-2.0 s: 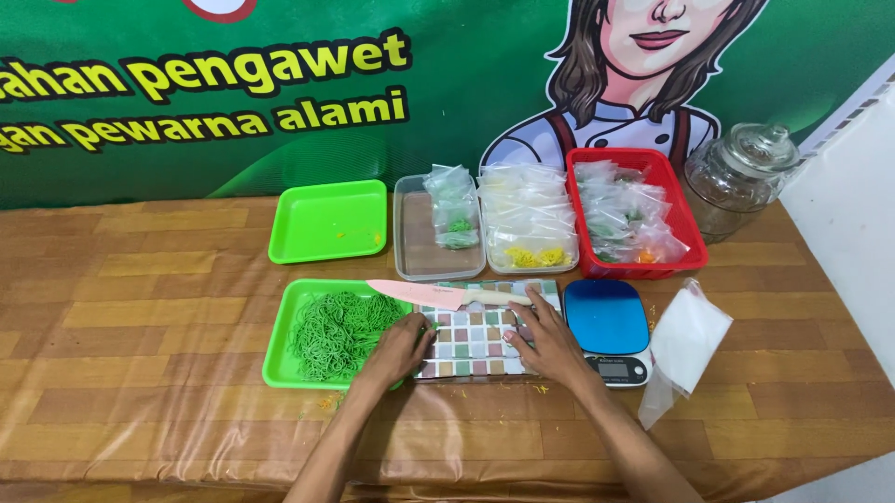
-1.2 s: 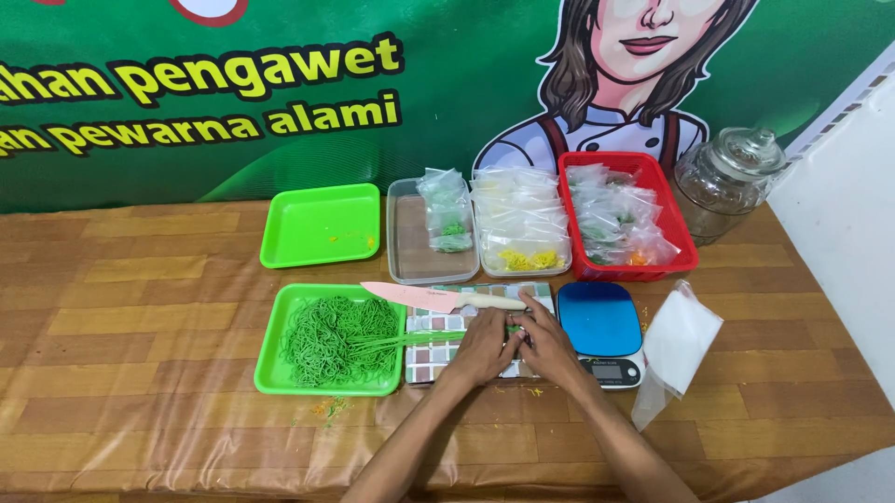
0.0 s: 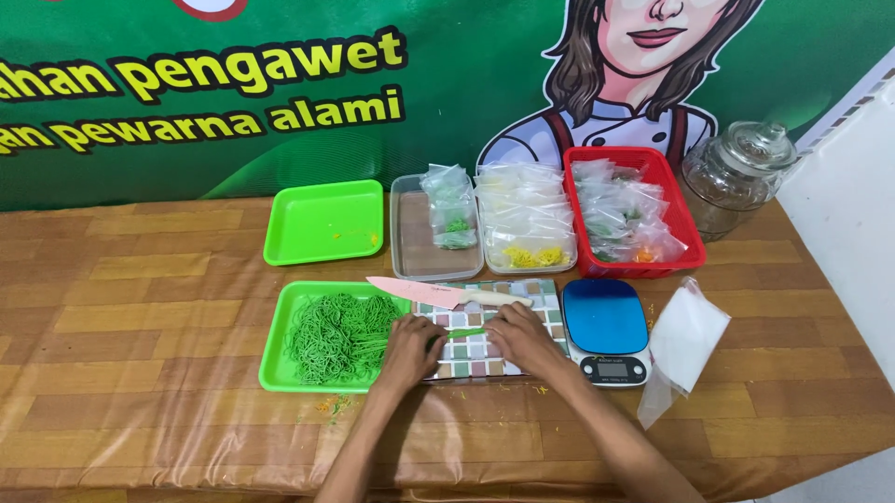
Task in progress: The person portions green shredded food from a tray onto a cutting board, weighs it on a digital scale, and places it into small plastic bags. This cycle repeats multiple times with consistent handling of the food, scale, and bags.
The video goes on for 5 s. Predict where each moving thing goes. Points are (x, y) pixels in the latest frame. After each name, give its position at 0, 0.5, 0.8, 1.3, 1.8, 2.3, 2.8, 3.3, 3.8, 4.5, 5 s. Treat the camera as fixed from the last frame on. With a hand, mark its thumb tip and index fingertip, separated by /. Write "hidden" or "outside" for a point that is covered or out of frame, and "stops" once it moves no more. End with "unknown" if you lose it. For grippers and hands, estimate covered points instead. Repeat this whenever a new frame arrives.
pink knife with cream handle: (447, 296) (447, 296) (447, 296) (447, 297) (447, 296) (448, 295) (448, 295) (450, 297) (460, 320) (457, 341) (456, 307)
small bunch of green noodles: (466, 333) (472, 332) (476, 330) (474, 331) (477, 330) (477, 332) (486, 331) (487, 332) (480, 334) (497, 327) (497, 328)
left hand: (445, 342)/(447, 338) (444, 355)/(439, 326) (440, 343)/(441, 340) (437, 343)/(441, 337) (432, 344)/(435, 342) (466, 346)/(469, 333) (432, 344)/(433, 342) (432, 342)/(434, 339) (434, 342)/(436, 338) (442, 342)/(441, 338) (447, 343)/(446, 339)
right hand: (490, 339)/(493, 341) (517, 330)/(515, 332) (516, 329)/(512, 324) (488, 310)/(485, 290) (490, 313)/(486, 290) (481, 344)/(472, 330) (513, 325)/(513, 325) (484, 317)/(498, 300) (494, 338)/(504, 335) (480, 379)/(480, 344) (508, 324)/(497, 307)

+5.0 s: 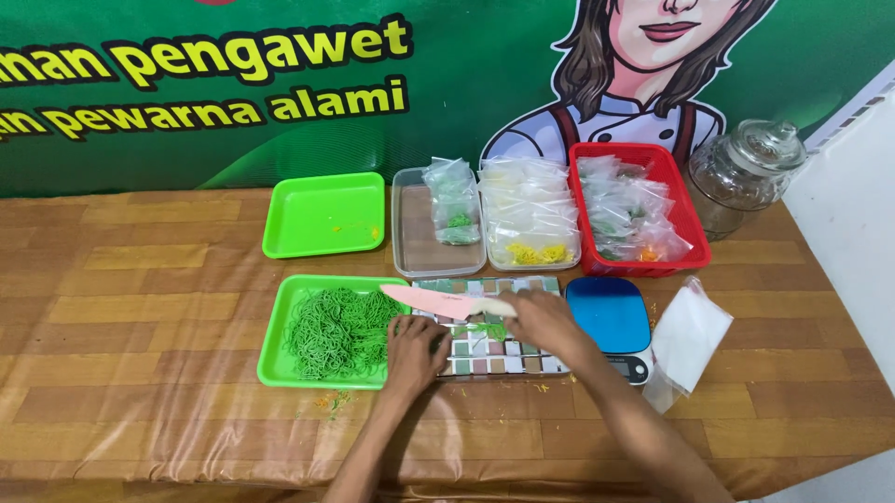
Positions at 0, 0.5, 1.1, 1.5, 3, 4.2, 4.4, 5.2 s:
small bunch of green noodles: (494, 330) (494, 330) (506, 330) (516, 328) (601, 299) (609, 313) stops
small clear plastic bag: (659, 393) (659, 393) (659, 393) (659, 393) (659, 393) (652, 396) (651, 393) (485, 348)
left hand: (449, 341)/(447, 336) (488, 339)/(491, 336) (472, 343)/(472, 338) (483, 352)/(480, 332) (472, 346)/(470, 326) (474, 345)/(470, 326) (474, 345)/(468, 327) (465, 347)/(482, 336)
right hand: (511, 323)/(500, 305) (523, 295)/(517, 283) (512, 335)/(506, 326) (531, 338)/(530, 323) (594, 297)/(592, 286) (651, 383)/(657, 404) (651, 365)/(654, 382) (504, 333)/(510, 325)

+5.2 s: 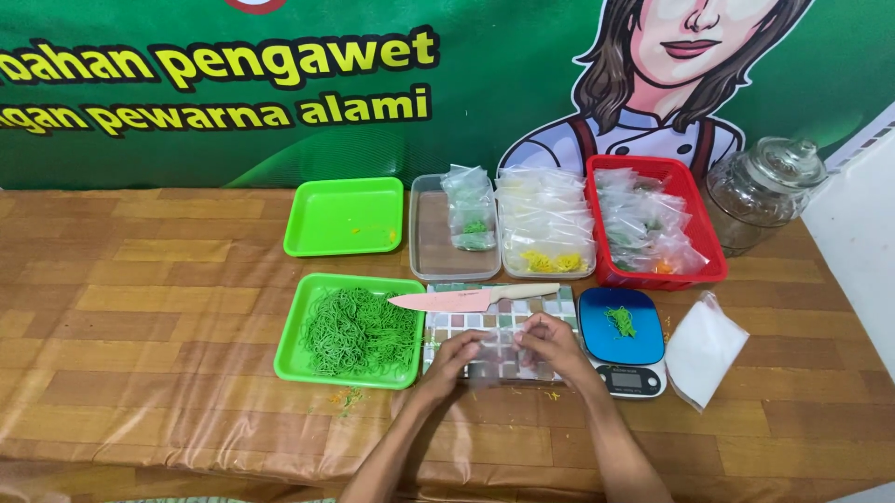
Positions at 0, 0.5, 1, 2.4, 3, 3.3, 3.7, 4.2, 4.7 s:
small bunch of green noodles: (621, 321) (621, 321) (621, 321) (621, 321) (621, 321) (621, 321) (621, 316) (616, 312) (530, 340)
small clear plastic bag: (499, 348) (498, 340) (522, 335) (530, 350) (520, 344) (523, 344) (526, 345) (525, 345) (521, 353)
left hand: (478, 348)/(495, 339) (467, 333)/(472, 324) (535, 337)/(532, 326) (544, 370)/(517, 352) (510, 335)/(510, 351) (514, 335)/(515, 352) (517, 337)/(524, 348) (518, 335)/(521, 348) (522, 342)/(526, 355)
right hand: (516, 337)/(523, 329) (526, 329)/(535, 303) (517, 336)/(521, 314) (525, 328)/(533, 315) (527, 339)/(533, 306) (536, 335)/(540, 305) (588, 323)/(624, 307) (614, 318)/(625, 316) (528, 351)/(524, 344)

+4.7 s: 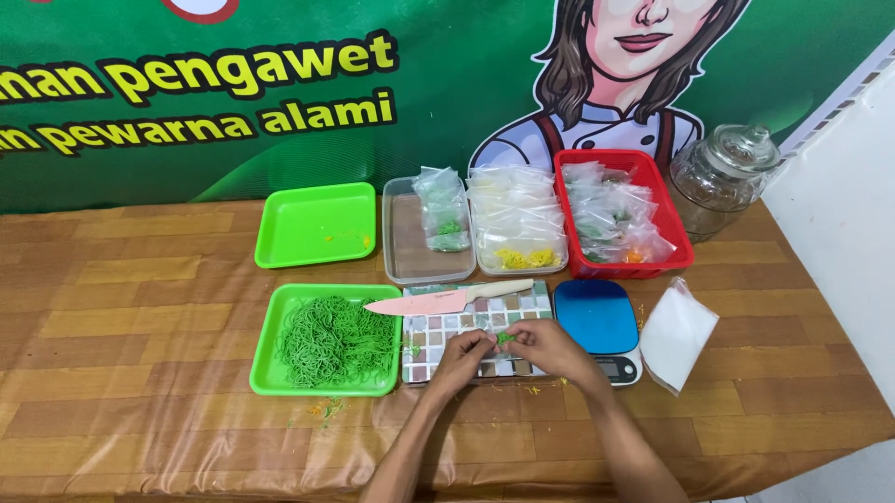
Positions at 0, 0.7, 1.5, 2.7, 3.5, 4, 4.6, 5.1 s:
small bunch of green noodles: (503, 338) (488, 334) (479, 368) (472, 334) (472, 326) (446, 257) (445, 243) (441, 241)
small clear plastic bag: (494, 352) (487, 347) (483, 338) (476, 305) (473, 316) (446, 250) (444, 233) (438, 230)
left hand: (496, 341)/(500, 353) (494, 349)/(484, 365) (470, 344)/(464, 337) (462, 324)/(455, 294) (456, 338)/(453, 316) (438, 267)/(427, 255) (428, 240)/(425, 236) (426, 243)/(418, 224)
right hand: (503, 349)/(499, 342) (505, 341)/(486, 323) (509, 338)/(513, 343) (492, 339)/(484, 306) (477, 336)/(493, 294) (463, 257)/(462, 249) (459, 239)/(440, 210) (457, 239)/(445, 203)

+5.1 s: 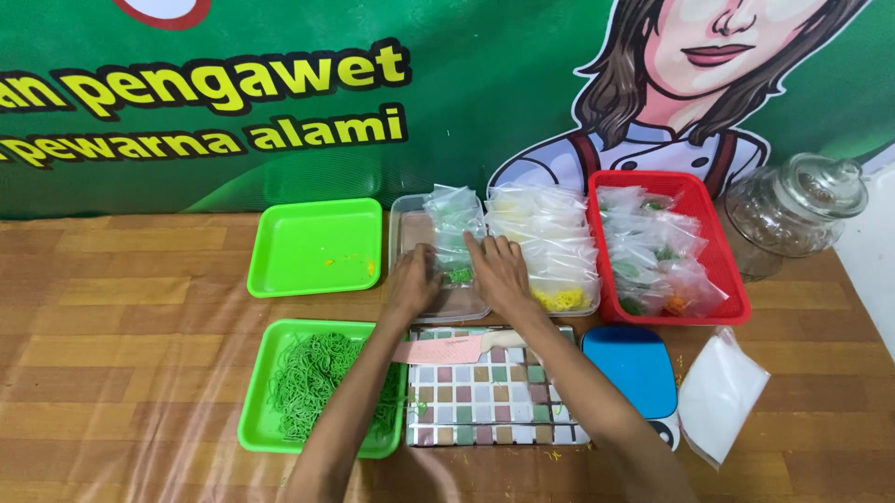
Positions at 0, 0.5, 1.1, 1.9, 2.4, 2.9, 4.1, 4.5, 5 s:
small bunch of green noodles: hidden hidden hidden hidden (360, 384) (369, 384) (381, 391) (390, 391) (453, 380)
left hand: (442, 278)/(433, 255) (395, 383)/(392, 371) (378, 406)/(374, 398) (380, 413)/(382, 398) (357, 403)/(352, 391) (370, 397)/(365, 382) (389, 405)/(385, 393) (464, 401)/(468, 388) (531, 390)/(533, 383)
right hand: (477, 275)/(466, 236) (523, 380)/(519, 369) (524, 388)/(520, 375) (524, 389)/(521, 376) (524, 390)/(521, 378) (524, 390)/(521, 378) (525, 391)/(521, 379) (525, 392)/(522, 381) (527, 407)/(532, 387)

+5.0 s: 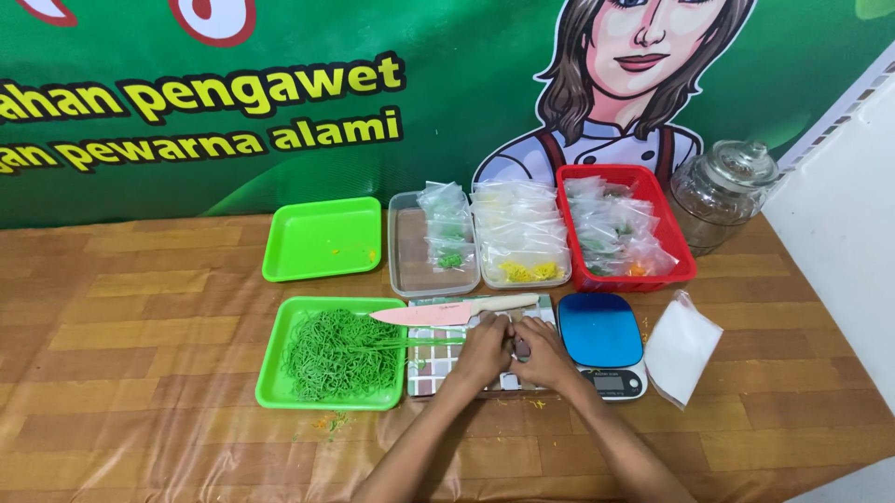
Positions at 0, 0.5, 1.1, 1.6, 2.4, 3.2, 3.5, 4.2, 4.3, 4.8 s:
small bunch of green noodles: (441, 341) (471, 337) (474, 338) (479, 343) (504, 341) (494, 341) stops
left hand: (510, 345)/(511, 338) (456, 360)/(454, 318) (462, 361)/(465, 360) (395, 381)/(398, 340) (489, 347)/(496, 346) (394, 374)/(397, 336) (387, 363)/(382, 328) (379, 368)/(375, 365) (381, 365)/(378, 362) (379, 370)/(366, 342)
right hand: (507, 360)/(510, 342) (507, 345)/(500, 340) (497, 353)/(489, 335) (514, 342)/(522, 343) (502, 362)/(499, 328) (506, 343)/(507, 335) stops

